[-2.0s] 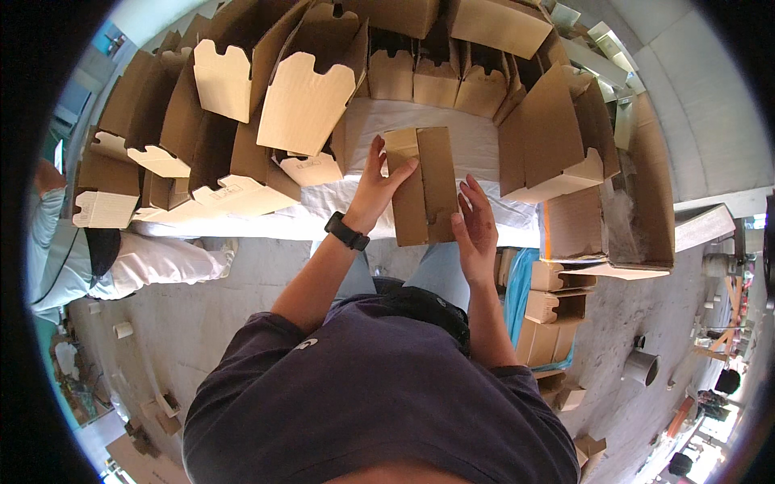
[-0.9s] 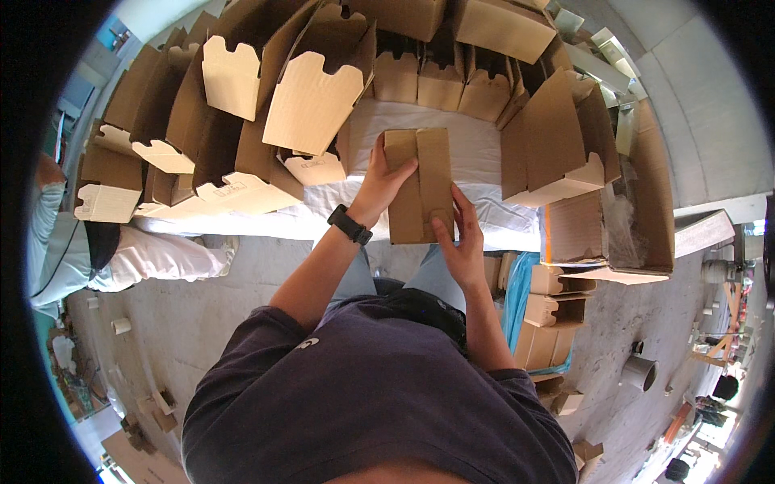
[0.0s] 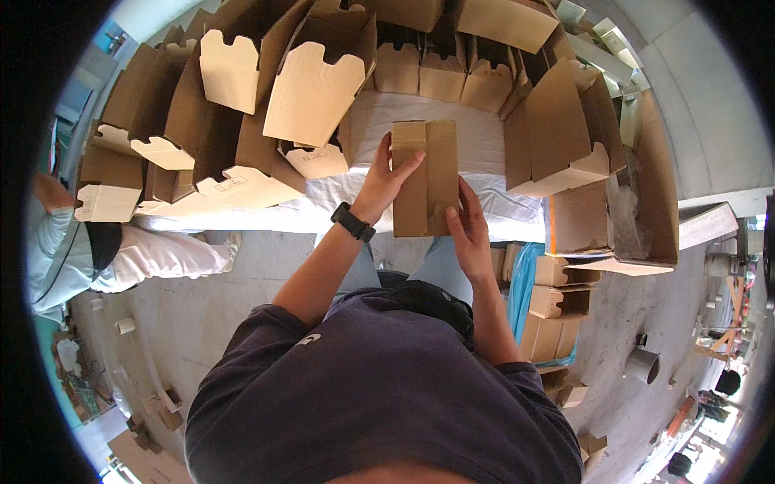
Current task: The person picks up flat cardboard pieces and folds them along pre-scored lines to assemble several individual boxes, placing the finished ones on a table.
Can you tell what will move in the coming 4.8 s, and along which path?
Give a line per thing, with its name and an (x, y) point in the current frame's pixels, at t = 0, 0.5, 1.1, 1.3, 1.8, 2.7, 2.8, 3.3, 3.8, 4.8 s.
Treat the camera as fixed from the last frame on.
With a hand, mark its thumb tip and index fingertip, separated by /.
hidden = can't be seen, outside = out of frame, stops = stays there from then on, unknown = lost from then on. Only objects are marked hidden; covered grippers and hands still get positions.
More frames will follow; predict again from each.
brown cardboard box with notched ends: (425, 177) (430, 178) (439, 143) (454, 142) (432, 160) (422, 167) (424, 168) (454, 182) (438, 187) (444, 229)
left hand: (418, 156)/(398, 136) (422, 156)/(404, 135) (427, 171)/(409, 123) (424, 205)/(410, 145) (405, 220)/(393, 178) (407, 228)/(393, 184) (406, 229)/(392, 183) (378, 212)/(383, 168) (380, 191)/(388, 185) (418, 293)/(421, 244)
right hand: (447, 211)/(461, 180) (444, 213)/(462, 181) (451, 224)/(475, 182) (452, 234)/(474, 186) (430, 238)/(458, 199) (434, 226)/(445, 200) (437, 225)/(449, 202) (489, 229)/(497, 220) (471, 246)/(483, 223) (519, 230)/(525, 240)

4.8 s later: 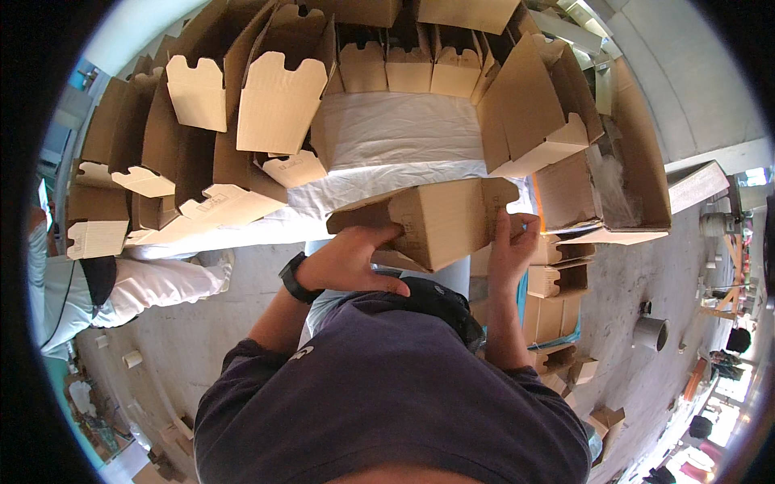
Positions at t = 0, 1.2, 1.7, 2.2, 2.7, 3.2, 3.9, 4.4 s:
brown cardboard box with notched ends: (426, 220) (412, 210) (445, 203) (435, 209) (421, 209) (436, 228) (574, 334) (553, 317)
left hand: (408, 287)/(405, 238) (409, 260)/(437, 244) (388, 213)/(365, 159) (390, 210)/(377, 181) (370, 203)/(357, 182) (363, 218)/(363, 200) (429, 234)/(437, 217) (441, 253)/(450, 237)
right hand: (503, 211)/(511, 220) (446, 253)/(497, 187) (501, 220)/(509, 208) (491, 223)/(495, 213) (476, 235)/(484, 213) (490, 261)/(500, 248) (553, 345)/(553, 351) (527, 325)/(529, 329)

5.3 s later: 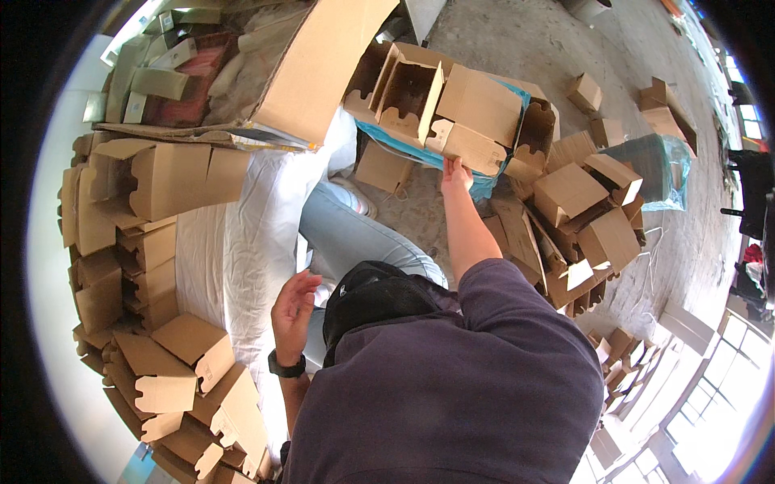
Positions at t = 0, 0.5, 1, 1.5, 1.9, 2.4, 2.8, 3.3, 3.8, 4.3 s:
brown cardboard box with notched ends: (475, 119) (480, 118) (479, 115) (479, 118) (482, 113) (485, 116) (484, 114) (484, 115) (450, 147) (450, 147)
left hand: (310, 294)/(305, 271) (319, 297)/(313, 275) (329, 297)/(324, 278) (332, 293)/(327, 273) (308, 299)/(302, 279) (312, 301)/(306, 284) (318, 291)/(314, 273) (286, 290)/(278, 274) (193, 363)/(177, 362) (163, 381)/(148, 389)
right hand: (460, 156)/(461, 155) (463, 149)/(478, 139) (453, 140)/(471, 119) (453, 143)/(469, 119) (464, 139)/(478, 108) (454, 143)/(468, 114) (453, 143)/(469, 114) (472, 124)/(478, 109) (516, 36)/(517, 24) (206, 201)/(190, 211)

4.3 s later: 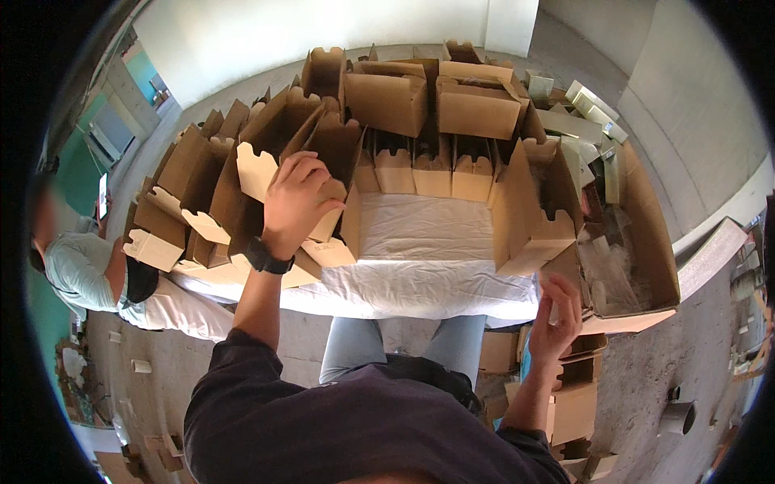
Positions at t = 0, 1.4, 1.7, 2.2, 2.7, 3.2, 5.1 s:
brown cardboard box with notched ends: (325, 175) (428, 290) (430, 282) (426, 278) (429, 280) (415, 305) (433, 312)
left hand: (334, 204)/(324, 180) (362, 283)/(374, 270) (378, 300)/(366, 258) (377, 303)/(366, 262) (389, 311)/(372, 270) (401, 318)/(400, 266) (368, 335)/(359, 263)
right hand: (548, 293)/(546, 285) (460, 318)/(497, 279) (476, 322)/(502, 289) (464, 342)/(499, 293) (447, 326)/(478, 286) (440, 330)/(440, 292) (479, 352)/(488, 339)

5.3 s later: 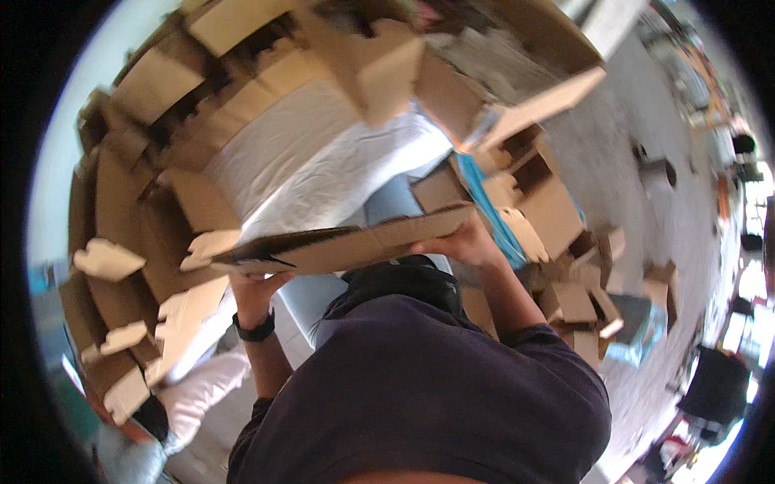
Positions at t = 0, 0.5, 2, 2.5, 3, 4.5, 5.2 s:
brown cardboard box with notched ends: (345, 246) (550, 192) (549, 215) (544, 216) (549, 216) (543, 230) (543, 230)
brown cardboard box with notched ends: (111, 224) (111, 224) (111, 224) (111, 224) (111, 224) (109, 214) (128, 160)
left hand: (295, 273)/(271, 239) (360, 241)/(352, 203) (382, 258)/(384, 237) (384, 257)/(385, 236) (352, 250)/(352, 227) (120, 261)/(82, 273) (125, 257)/(99, 263)
right hand: (414, 248)/(413, 226) (567, 251)/(575, 241) (520, 229)/(545, 203) (517, 230)/(541, 203) (523, 229)/(551, 201) (487, 210)/(483, 199) (430, 204)/(422, 188)

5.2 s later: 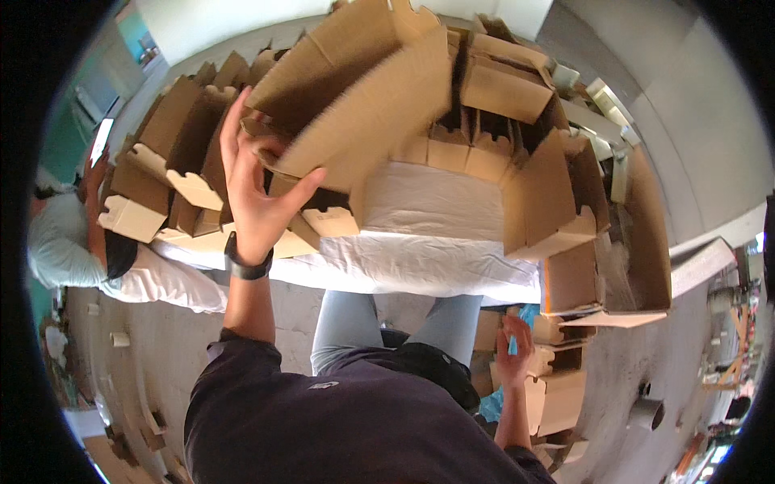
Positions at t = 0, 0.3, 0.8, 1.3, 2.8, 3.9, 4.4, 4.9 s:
brown cardboard box with notched ends: (348, 94) (464, 241) (443, 267) (437, 259) (432, 261) (429, 283) (434, 293) (440, 299)
left hand: (315, 165)/(288, 136) (381, 205)/(398, 204) (390, 243)/(383, 235) (398, 243)/(397, 229) (408, 258)/(386, 225) (362, 296)/(372, 243) (372, 284)/(381, 271) (401, 300)/(361, 237)
right hand: (502, 333)/(507, 319) (492, 316)/(557, 260) (473, 279)/(506, 263) (470, 270)/(499, 252) (493, 262)/(491, 259) (488, 312)/(493, 288) (482, 333)/(500, 307) (481, 346)/(491, 318)

